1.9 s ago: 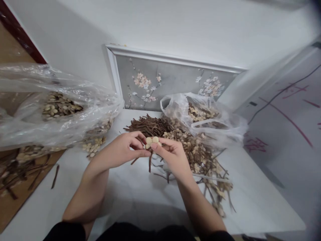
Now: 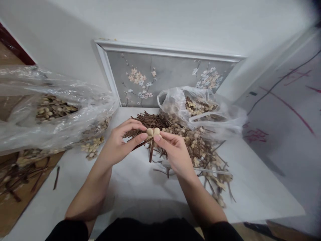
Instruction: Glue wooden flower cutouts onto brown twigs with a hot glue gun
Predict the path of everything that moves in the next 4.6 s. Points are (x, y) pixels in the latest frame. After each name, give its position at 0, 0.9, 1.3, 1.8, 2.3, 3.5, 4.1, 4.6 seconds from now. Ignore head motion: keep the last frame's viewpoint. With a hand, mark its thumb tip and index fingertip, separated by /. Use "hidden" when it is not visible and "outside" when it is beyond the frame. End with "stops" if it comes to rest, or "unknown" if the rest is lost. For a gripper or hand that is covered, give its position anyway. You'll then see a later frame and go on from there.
wooden flower with twigs attached: (153, 134) (150, 141) (148, 155) (132, 184) (128, 201) (137, 190) (155, 147) (159, 140)
left hand: (145, 135)/(146, 131) (150, 142)/(147, 148) (148, 156)/(144, 163) (131, 186)/(128, 192) (122, 204)/(122, 208) (133, 191)/(131, 196) (151, 150)/(150, 158) (159, 145)/(156, 155)
right hand: (154, 137)/(149, 132) (146, 152)/(152, 125) (144, 170)/(155, 131) (132, 193)/(143, 162) (131, 202)/(133, 187) (134, 200)/(135, 203) (158, 158)/(157, 140) (165, 143)/(164, 142)

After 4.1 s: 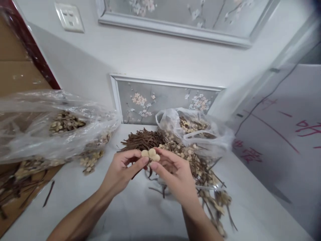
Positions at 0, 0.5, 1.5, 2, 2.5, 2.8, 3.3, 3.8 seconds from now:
wooden flower with twigs attached: (150, 156) (154, 151) (168, 145) hidden hidden hidden hidden (219, 161)
left hand: (147, 158)/(146, 167) (153, 155)/(151, 165) (158, 164)/(156, 172) unknown
right hand: (152, 163)/(152, 150) (158, 153)/(158, 153) (171, 145)/(173, 145) (206, 146)/(204, 143) (221, 152)/(223, 149) (228, 176)/(227, 178) (213, 173)/(208, 170) (224, 162)/(221, 158)

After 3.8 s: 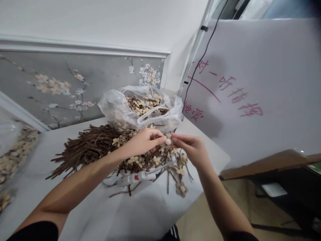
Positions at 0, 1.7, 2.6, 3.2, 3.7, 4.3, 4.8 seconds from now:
five-petal wooden flower cutout: hidden hidden outside (56, 218) hidden outside (71, 229)
white hot glue gun: (134, 178) (134, 178) (134, 178) (134, 180) (133, 167) (133, 144) (135, 167)
right hand: (173, 139)/(171, 134) outside outside/(74, 235) (135, 186)/(141, 178) unknown

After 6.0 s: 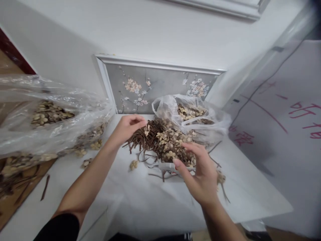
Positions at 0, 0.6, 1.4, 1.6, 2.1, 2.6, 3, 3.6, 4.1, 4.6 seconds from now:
pair of brown twigs: hidden (149, 156) (144, 141) (145, 137) (149, 136) (151, 136) (154, 140) (154, 142) (151, 137) (150, 142)
left hand: (148, 122)/(147, 124) (152, 157)/(149, 153) (145, 137)/(145, 139) (143, 139)/(145, 125) (151, 144)/(152, 139) (153, 145)/(152, 142) (153, 149)/(153, 149) (155, 150)/(151, 142) (150, 150)/(147, 146) (151, 155)/(148, 151)
right hand: (177, 160)/(182, 146) (171, 178)/(171, 165) (144, 141)/(140, 144) (144, 142)/(142, 146) (148, 136)/(145, 137) (150, 135)/(148, 132) (153, 131)/(151, 127) (154, 131)/(152, 128) (158, 132)/(156, 136) (151, 136)/(152, 126)

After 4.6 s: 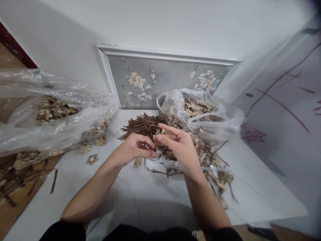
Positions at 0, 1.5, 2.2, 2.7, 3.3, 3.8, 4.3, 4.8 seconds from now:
five-petal wooden flower cutout: (138, 162) (138, 162) (138, 162) (136, 165) (139, 162) (143, 156) (132, 148) (129, 146)
white hot glue gun: (174, 165) (174, 165) (174, 165) (174, 165) (174, 165) (178, 170) (200, 147) (175, 146)
pair of brown twigs: (156, 142) (157, 152) (155, 156) (126, 164) (130, 168) (134, 166) (126, 160) (123, 160)
left hand: (157, 155)/(154, 151) (156, 150)/(155, 153) (161, 151)/(159, 156) (133, 157)/(128, 164) (136, 161)/(132, 168) (140, 153)/(132, 164) (132, 145)/(128, 158) (130, 144)/(128, 158)
right hand: (157, 136)/(158, 124) (157, 141)/(156, 138) (154, 142)/(154, 138) (140, 159)/(139, 151) (139, 168)/(142, 151) (182, 173)/(185, 169) (189, 155)/(197, 161) (173, 151)/(179, 154)

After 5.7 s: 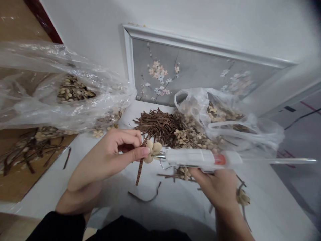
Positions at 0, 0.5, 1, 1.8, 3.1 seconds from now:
white hot glue gun: (202, 159) (202, 159) (215, 160) (201, 156) (186, 165)
right hand: (193, 162)/(193, 161) (193, 162)/(192, 161) (199, 163)/(202, 167) (195, 161)/(196, 168) (183, 169)/(187, 172)

